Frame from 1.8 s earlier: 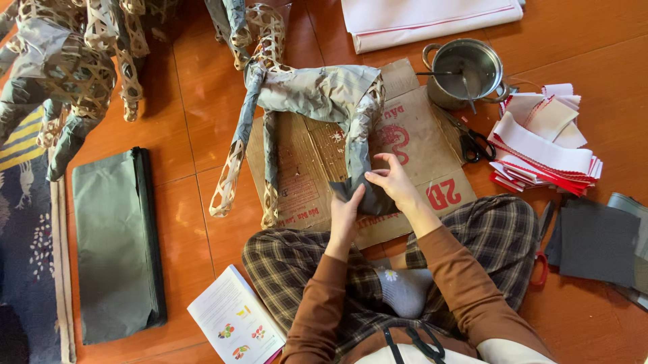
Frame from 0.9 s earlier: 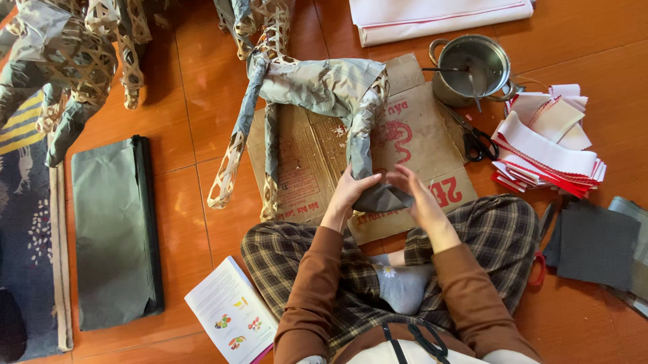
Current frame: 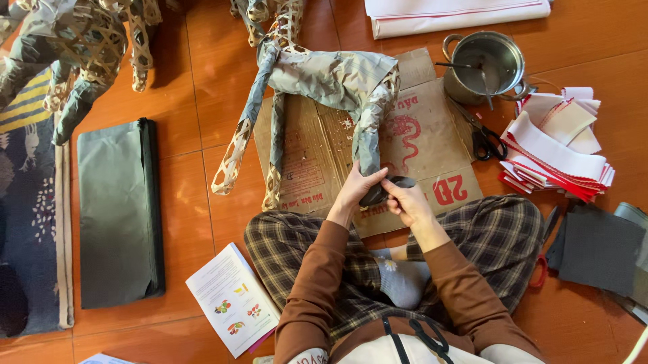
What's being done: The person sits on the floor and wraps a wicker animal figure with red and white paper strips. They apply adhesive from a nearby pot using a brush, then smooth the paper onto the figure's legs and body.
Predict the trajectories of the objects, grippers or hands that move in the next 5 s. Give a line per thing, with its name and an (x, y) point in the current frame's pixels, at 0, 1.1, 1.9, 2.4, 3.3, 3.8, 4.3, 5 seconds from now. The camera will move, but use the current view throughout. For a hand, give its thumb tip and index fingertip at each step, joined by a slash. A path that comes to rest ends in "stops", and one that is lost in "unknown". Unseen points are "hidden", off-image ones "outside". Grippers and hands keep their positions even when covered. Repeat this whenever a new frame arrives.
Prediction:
dark gray paper piece: (383, 189) (370, 190) (368, 195) (356, 203) (360, 197) (365, 200) (359, 198) (357, 211)
bunch of long white and red paper strips: hidden hidden hidden hidden (552, 121) (440, 179) (433, 182) (462, 237)
left hand: (391, 169)/(375, 161) (391, 172)/(387, 176) (390, 182)/(386, 171) (374, 188)/(364, 180) (374, 177)/(365, 176) (380, 179)/(369, 177) (324, 175)/(346, 172) (323, 189)/(344, 184)
right hand: (381, 178)/(389, 186) (382, 170)/(387, 150) (368, 196)/(384, 160) (443, 176)/(445, 163) (552, 134)/(550, 132) (456, 199)/(466, 184) (453, 198)/(456, 185) (484, 205)/(486, 201)

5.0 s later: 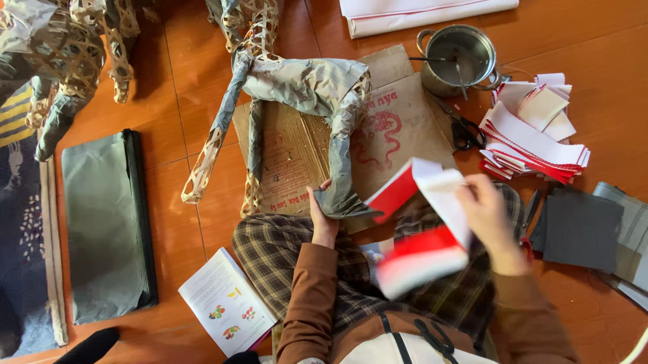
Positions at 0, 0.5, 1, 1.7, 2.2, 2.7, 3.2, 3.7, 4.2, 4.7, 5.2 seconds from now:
dark gray paper piece: (342, 204) (347, 201) (345, 196) (338, 192) (337, 190) (344, 190) (351, 190) stops
bunch of long white and red paper strips: (435, 217) (452, 282) (388, 229) stops
left hand: (307, 185)/(328, 179) (311, 185)/(332, 177) (308, 184)/(325, 176) (343, 190)/(339, 186) (337, 184)/(331, 183) (345, 174)/(338, 172) (359, 166)/(351, 163) (362, 171)/(348, 164) (355, 172)/(350, 162) (361, 169)/(348, 167) (360, 169)/(348, 166)
right hand: (460, 188)/(462, 185) (482, 256)/(481, 236) (358, 200)/(357, 193) (353, 183)/(355, 182) (347, 185)/(352, 185) (346, 176)/(353, 170) (344, 172)/(353, 150) (370, 164)/(368, 157) (477, 309)/(455, 299) (480, 295)/(455, 287) (486, 299)/(457, 286)

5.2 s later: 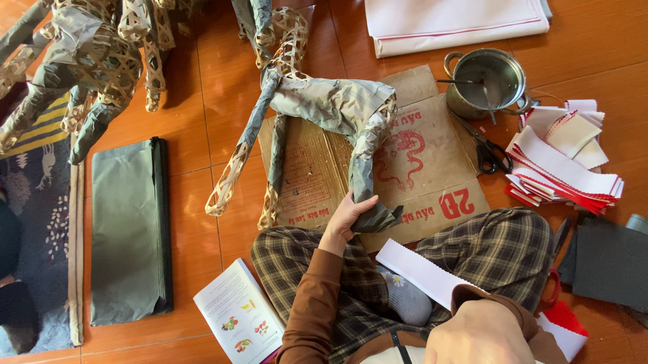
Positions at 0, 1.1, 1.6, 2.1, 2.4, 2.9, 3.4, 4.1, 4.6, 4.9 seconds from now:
bunch of long white and red paper strips: (440, 283) (440, 283) (440, 283) (440, 283) (440, 283) (440, 283) (492, 319) (453, 291) (450, 283) (450, 283)
single red paper strip with white backing: hidden hidden hidden hidden hidden hidden hidden (424, 253) (467, 206) (474, 153)
left hand: (382, 195)/(369, 190) (386, 196)/(372, 191) (382, 192)/(372, 193) (378, 191)/(373, 197) (374, 192)/(373, 197) (385, 205)/(376, 201) (384, 210)/(374, 204) (382, 203)/(374, 205) (379, 201)/(373, 201) (383, 204)/(377, 207)
right hand: (527, 360)/(491, 337) (380, 227)/(384, 227) (374, 207)/(382, 212) (373, 203)/(379, 202) (368, 196)/(377, 190) (378, 193)/(374, 185) (405, 272)/(407, 249) (420, 233)/(420, 237) (449, 184)/(447, 179) (443, 116)/(446, 120)

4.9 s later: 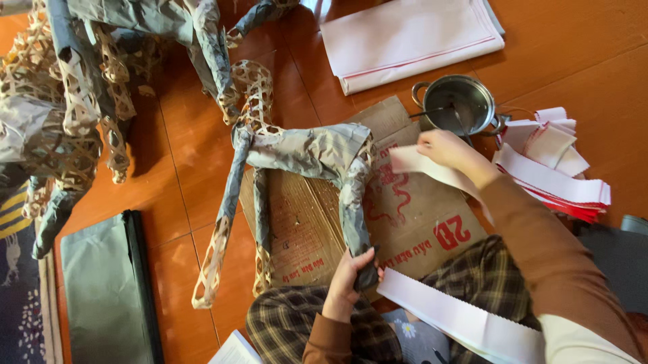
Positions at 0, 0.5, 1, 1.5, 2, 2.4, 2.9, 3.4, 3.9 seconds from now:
dark gray paper piece: (367, 273) (367, 273) (366, 274) (368, 258) (366, 272) stops
single red paper strip with white backing: (456, 180) (439, 174) (428, 169) (433, 227) (407, 240) (409, 233) (421, 233) (423, 232) (425, 223)
thin black-handled glue brush: (429, 112) (422, 78) (428, 85) stops
left hand: (376, 250)/(370, 253) (375, 247)/(368, 247) (376, 250)/(371, 256) (357, 237)/(368, 239) (340, 257)/(343, 259) (345, 256)/(346, 261) (349, 252)/(340, 251) (388, 259)/(361, 242) (381, 258)/(351, 236)
right hand: (418, 148)/(422, 151) (452, 103)/(448, 96) (436, 119)/(425, 104) (379, 251)/(370, 235) (365, 288)/(350, 269) (392, 260)/(386, 268) (386, 254)/(395, 249) (382, 247)/(396, 248) (383, 249)/(378, 238)

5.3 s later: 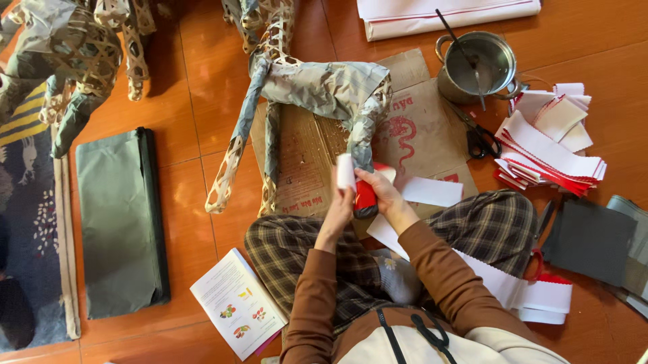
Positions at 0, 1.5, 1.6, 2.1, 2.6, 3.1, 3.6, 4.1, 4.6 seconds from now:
single red paper strip with white backing: (385, 182) (435, 110) (420, 131) (405, 158) (403, 157) (390, 158) (364, 177) (366, 148) (373, 154)
left hand: (361, 177)/(349, 173) (438, 148)/(451, 89) (397, 136)/(401, 111) (377, 164)/(357, 156) (379, 167)/(352, 154) (381, 166)/(364, 159) (362, 159)/(316, 138) (411, 125)/(438, 94) (372, 148)/(360, 149)
right hand: (349, 169)/(351, 169) (369, 172)/(375, 174) (372, 165)/(374, 178) (375, 164)/(377, 176) (448, 138)/(441, 153) (344, 148)/(350, 155) (345, 150)/(347, 149) (354, 153)/(371, 141) (379, 138)/(392, 143)

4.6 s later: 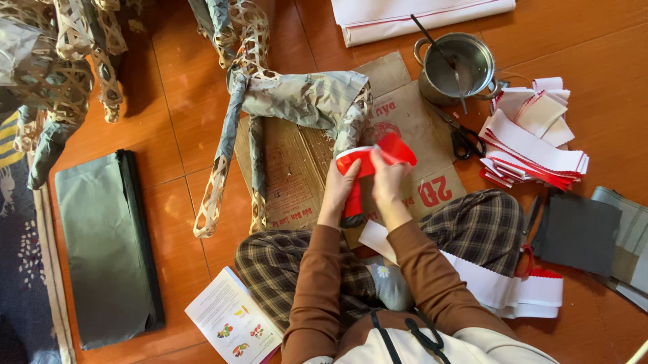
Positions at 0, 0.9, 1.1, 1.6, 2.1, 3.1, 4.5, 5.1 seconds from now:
single red paper strip with white backing: (362, 164) (361, 173) (355, 181) (348, 180) (358, 155) (360, 171) (361, 176) (356, 180)
left hand: (361, 158)/(349, 159) (375, 172)/(345, 146) (382, 174)/(352, 145) (321, 102)/(288, 76) (355, 132)/(321, 114) (374, 167)/(354, 164) (366, 171)/(346, 163) (388, 212)/(370, 193)
right hand: (368, 148)/(381, 152) (335, 145)/(350, 165) (340, 139)/(340, 162) (339, 150)/(354, 156) (363, 138)/(368, 137) (339, 200)/(355, 175) (348, 157)/(358, 154) (340, 146)/(340, 151)

